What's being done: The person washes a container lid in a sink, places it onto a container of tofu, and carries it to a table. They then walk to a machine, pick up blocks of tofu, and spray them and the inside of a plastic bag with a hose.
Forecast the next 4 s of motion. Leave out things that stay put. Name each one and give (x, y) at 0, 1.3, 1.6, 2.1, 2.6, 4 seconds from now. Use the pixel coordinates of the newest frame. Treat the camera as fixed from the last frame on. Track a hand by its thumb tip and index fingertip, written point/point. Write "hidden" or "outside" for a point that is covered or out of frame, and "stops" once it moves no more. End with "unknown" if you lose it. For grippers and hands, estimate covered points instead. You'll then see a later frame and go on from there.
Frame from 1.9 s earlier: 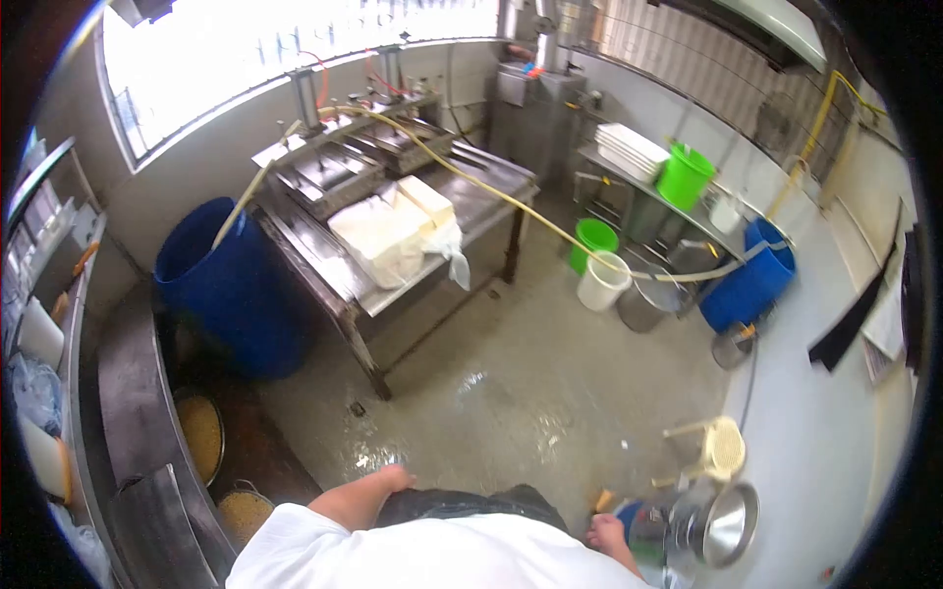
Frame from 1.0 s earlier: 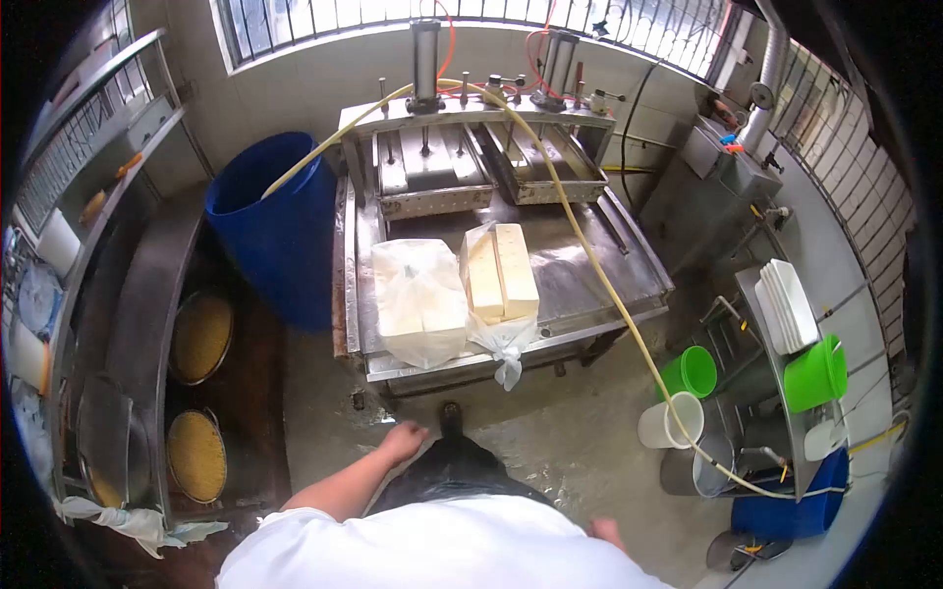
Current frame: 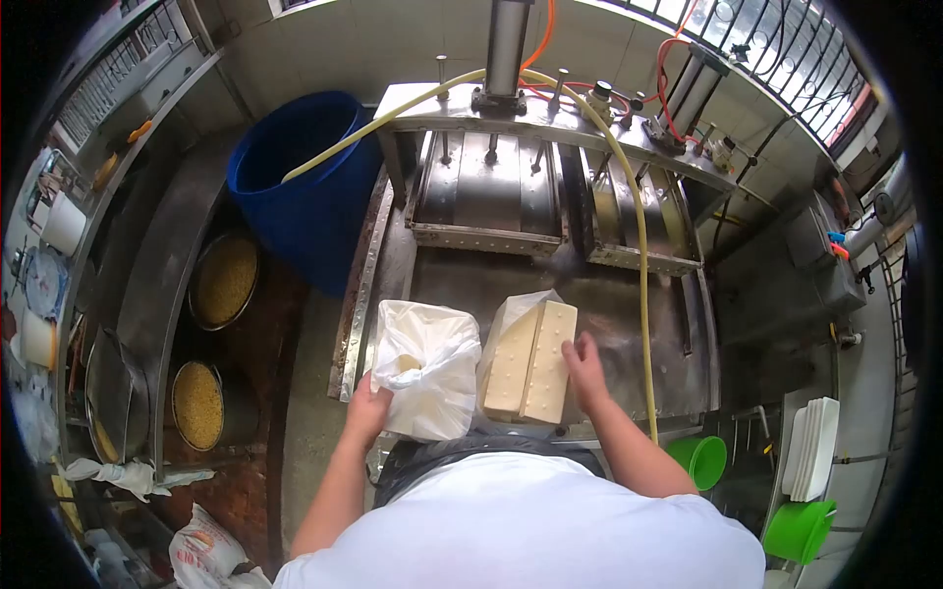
yellowish water hose: (642, 243) outside outside (673, 100) (650, 370) (650, 459)
left hand: (390, 383)/(384, 365) (386, 374)/(378, 363) (383, 371)/(377, 362) (321, 187)/(369, 203) (358, 142)/(365, 149) (614, 501)/(600, 493)
right hand: (565, 341)/(580, 329) (681, 30)/(685, 42) outside (855, 363)/(855, 355) outside (655, 428)/(655, 395)

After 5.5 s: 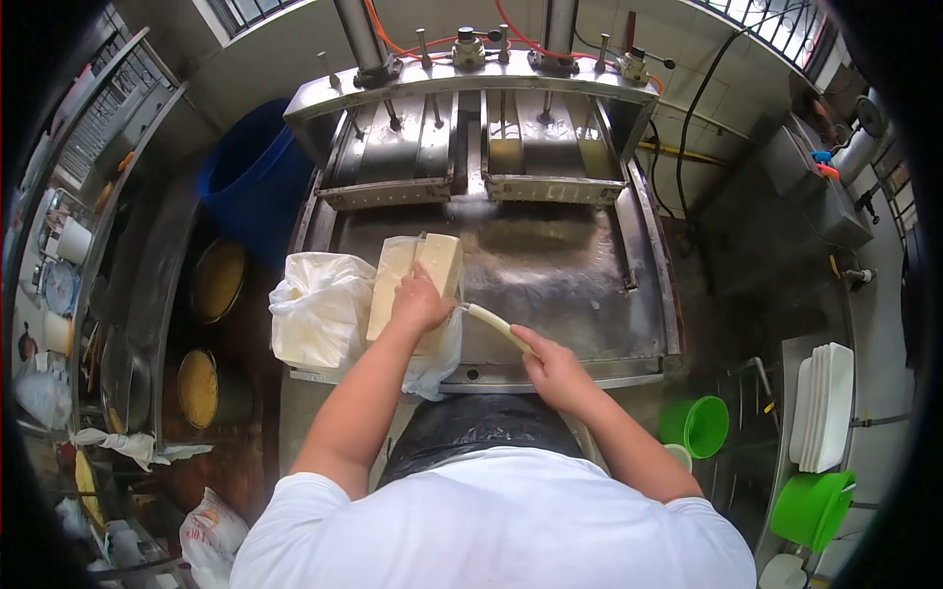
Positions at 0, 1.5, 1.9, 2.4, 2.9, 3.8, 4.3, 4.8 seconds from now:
yellowish water hose: (508, 331) (547, 350) (542, 363) (533, 365) (537, 360) (558, 333) (538, 332) (553, 366)
long tofu block: (438, 272) (499, 307) (497, 305) (497, 303) (497, 305) (515, 295) stops
left hand: (449, 300)/(413, 257) (483, 295)/(480, 292) (480, 345)/(472, 346) (478, 340)/(474, 338) (491, 277)/(483, 269) (500, 327)/(488, 326) (511, 346)/(506, 343) (553, 361)/(572, 374)
right hand: (529, 355)/(516, 326) (556, 378)/(555, 346) (554, 387)/(550, 356) (550, 394)/(544, 363) (543, 380)/(545, 351) (561, 352)/(566, 326) (537, 345)/(540, 323) (544, 304)/(547, 283)

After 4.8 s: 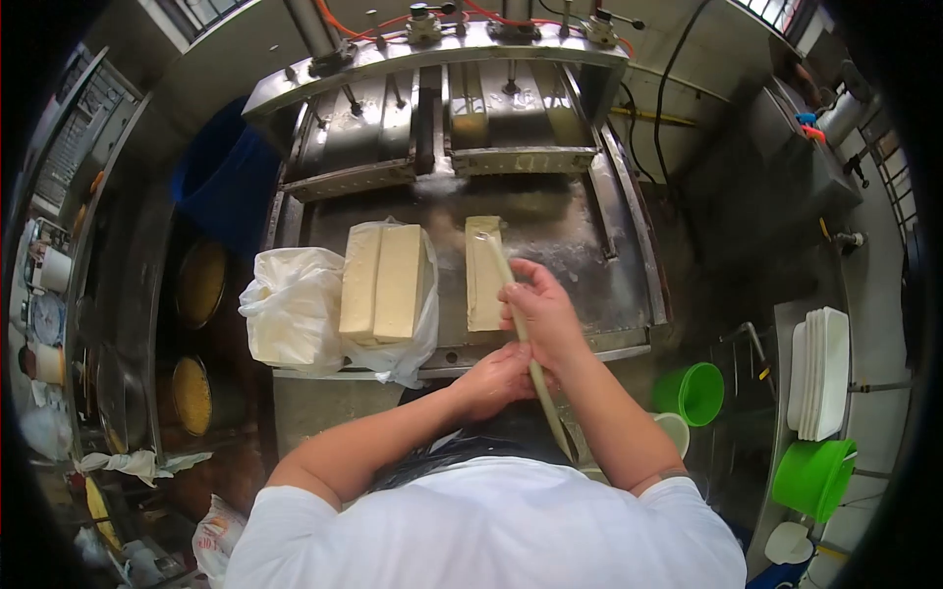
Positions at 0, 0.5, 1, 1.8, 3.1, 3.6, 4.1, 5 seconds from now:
yellowish water hose: (526, 346) (441, 395) (369, 441) (353, 469) (250, 344) (370, 467) (406, 378) (395, 379)
left hand: (526, 341)/(549, 353) (422, 311)/(448, 337) (304, 321)/(322, 347) (81, 134)/(79, 191) (215, 406)/(222, 397) (356, 483)/(354, 474) (383, 414)/(377, 400) (385, 402)/(379, 391)
right hand: (511, 282)/(514, 259) (535, 442)/(538, 422) (460, 504)/(473, 488) (495, 484)/(501, 477) (447, 478)/(459, 463) (435, 369)/(424, 369) (454, 256)/(456, 252) (616, 30)/(614, 10)

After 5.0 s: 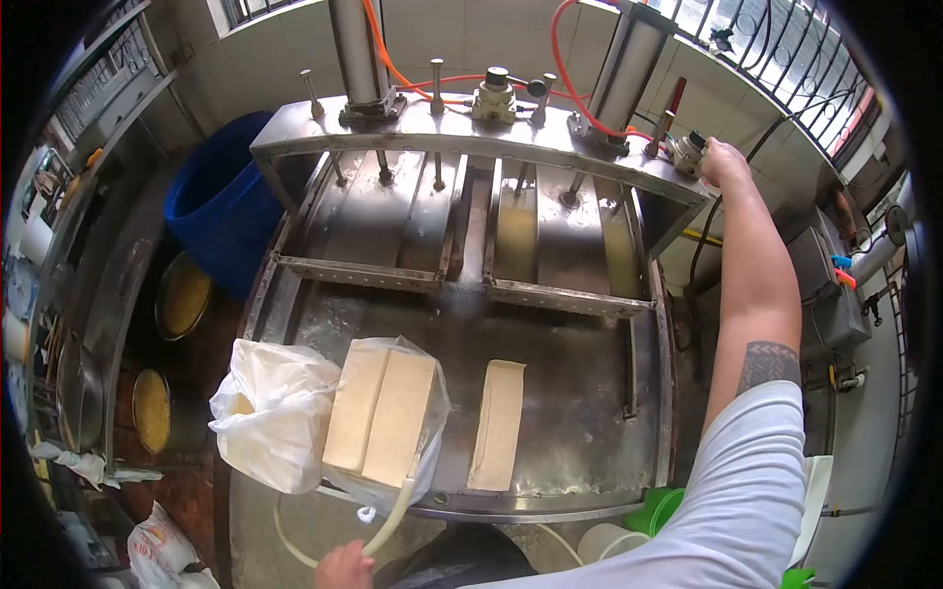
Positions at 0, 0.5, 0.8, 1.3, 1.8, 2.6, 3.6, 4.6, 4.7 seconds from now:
yellowish water hose: (383, 535) (360, 539) (365, 545) (335, 552) (342, 566) (390, 541) (378, 540) (382, 539) (386, 538)
long tofu block: (498, 426) (498, 426) (498, 426) (498, 426) (500, 420) (479, 451) stops
left hand: (370, 559)/(363, 542) (350, 563)/(342, 552) (346, 566)/(339, 559) (315, 561)/(304, 555) (316, 571)/(314, 560) (346, 557)/(352, 544) stops
right hand: (710, 165)/(711, 137) (555, 386)/(562, 362) (462, 503)/(463, 490) (423, 499)/(420, 487) (462, 475)/(498, 456) (445, 424)/(469, 386) (473, 386)/(474, 381) (492, 386)/(492, 383) (494, 392)/(495, 389)

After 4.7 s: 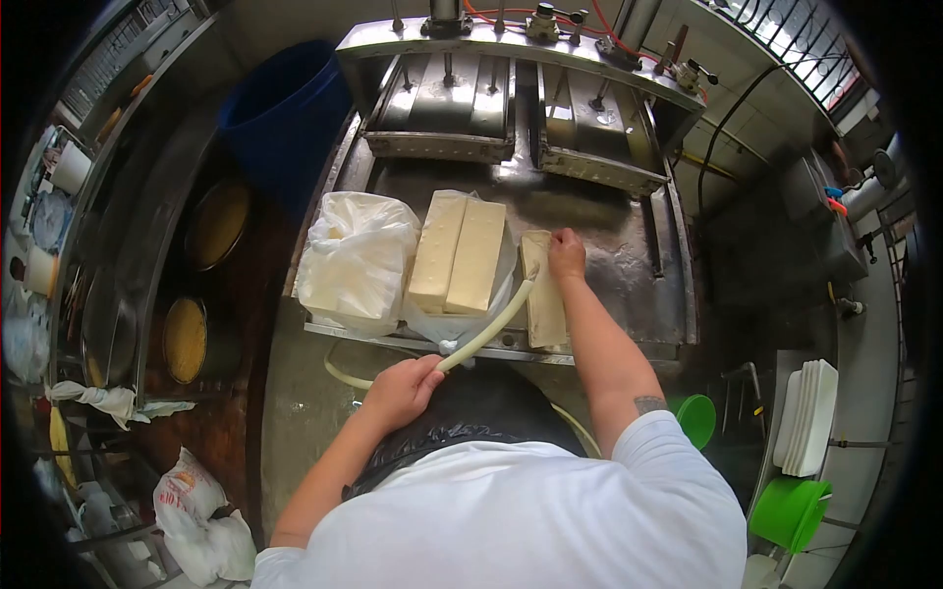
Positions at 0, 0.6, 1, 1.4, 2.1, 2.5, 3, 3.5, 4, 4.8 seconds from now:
yellowish water hose: (483, 337) (473, 348) (484, 351) (470, 343) (472, 346) (476, 370) (483, 357) (481, 336) (485, 326) (495, 312)
long tofu block: (542, 290) (544, 290) (539, 290) (542, 290) (541, 287) (542, 273) (534, 254) (540, 287) (544, 286) (547, 283)
left hand: (440, 370)/(440, 363) (430, 373)/(430, 370) (439, 377)/(438, 374) (426, 377)/(428, 370) (427, 375)/(428, 371) (428, 388)/(430, 381) (435, 380)/(438, 373) (432, 372)/(433, 366) (441, 360)/(443, 353) (456, 350)/(454, 346)
right hand: (553, 234)/(553, 233) (593, 374)/(600, 371) (549, 237)/(554, 229) (544, 230)/(543, 225) (545, 298)/(550, 295) (529, 307)/(545, 272) (520, 269)/(542, 236) (517, 230)/(518, 222) (521, 222)/(519, 220) (533, 218)/(533, 216)

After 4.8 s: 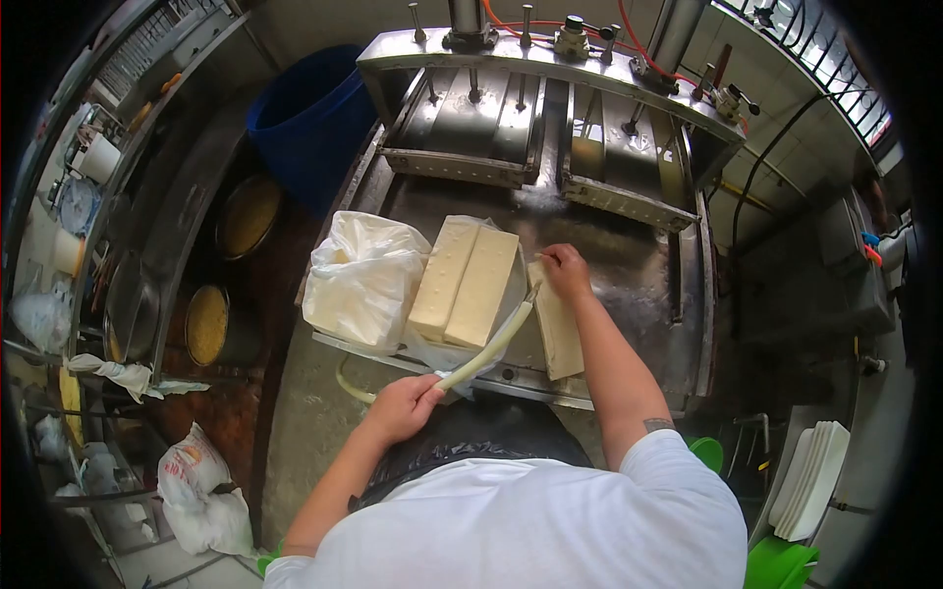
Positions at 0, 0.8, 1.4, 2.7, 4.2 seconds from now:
yellowish water hose: (486, 355) (473, 351) (464, 353) (456, 359) (428, 363)
long tofu block: (556, 320) (557, 318) (559, 319) (636, 312) (636, 312)
left hand: (442, 389)/(442, 383) (424, 378)/(426, 376) (412, 381)/(416, 377) (411, 384)/(415, 377) (387, 390)/(391, 385)
right hand: (547, 251)/(548, 249) (561, 254)/(565, 253) (545, 258)/(540, 254) (646, 305)/(643, 306) (472, 283)/(497, 282)

